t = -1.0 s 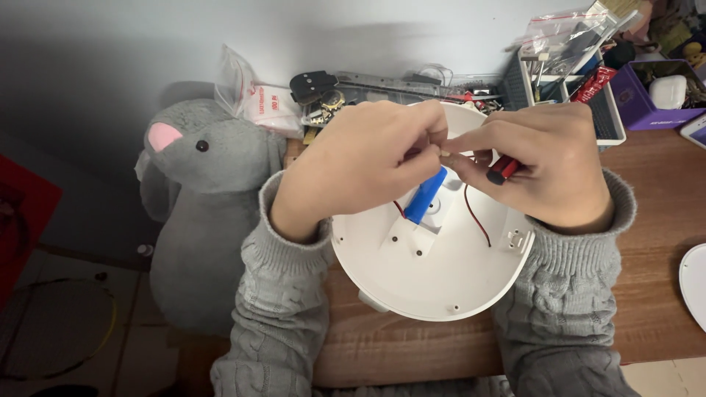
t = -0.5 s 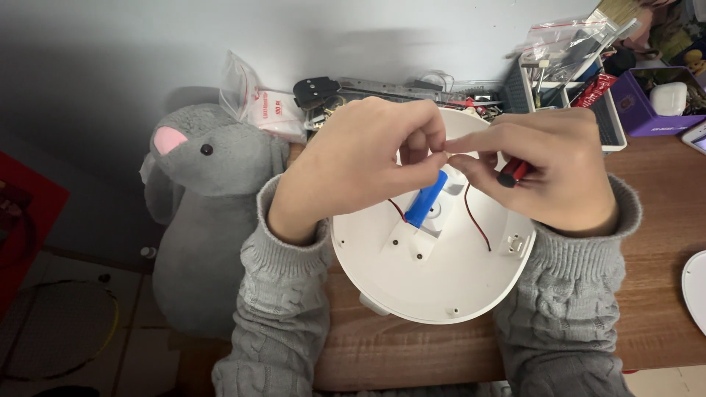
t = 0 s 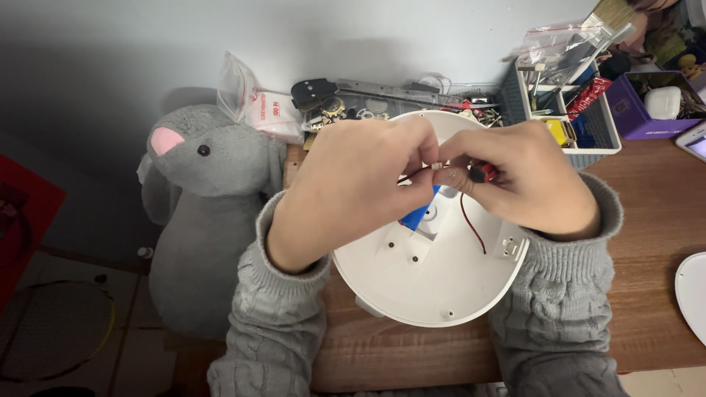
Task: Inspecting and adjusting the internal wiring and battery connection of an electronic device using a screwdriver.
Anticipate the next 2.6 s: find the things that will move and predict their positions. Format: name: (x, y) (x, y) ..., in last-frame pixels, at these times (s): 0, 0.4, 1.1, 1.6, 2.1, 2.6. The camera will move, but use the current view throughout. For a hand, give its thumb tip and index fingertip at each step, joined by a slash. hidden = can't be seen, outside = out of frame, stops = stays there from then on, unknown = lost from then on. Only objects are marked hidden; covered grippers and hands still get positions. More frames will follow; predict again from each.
red screwdriver with black cap: (483, 173) (487, 170) (488, 165) (497, 159) (516, 148) (515, 162)
red and black wire with white connector: (437, 165) (433, 163) (440, 159) (444, 150) (454, 142) (445, 146)
left hand: (421, 173)/(420, 164) (431, 171)/(419, 157) (433, 166)/(423, 166) (433, 155)/(427, 155) (445, 159)/(431, 166) (457, 174)/(420, 171)
right hand: (438, 176)/(437, 168) (440, 165)/(438, 169) (446, 156)/(452, 171) (448, 148)/(446, 152) (458, 137)/(458, 132) (459, 156)/(462, 149)

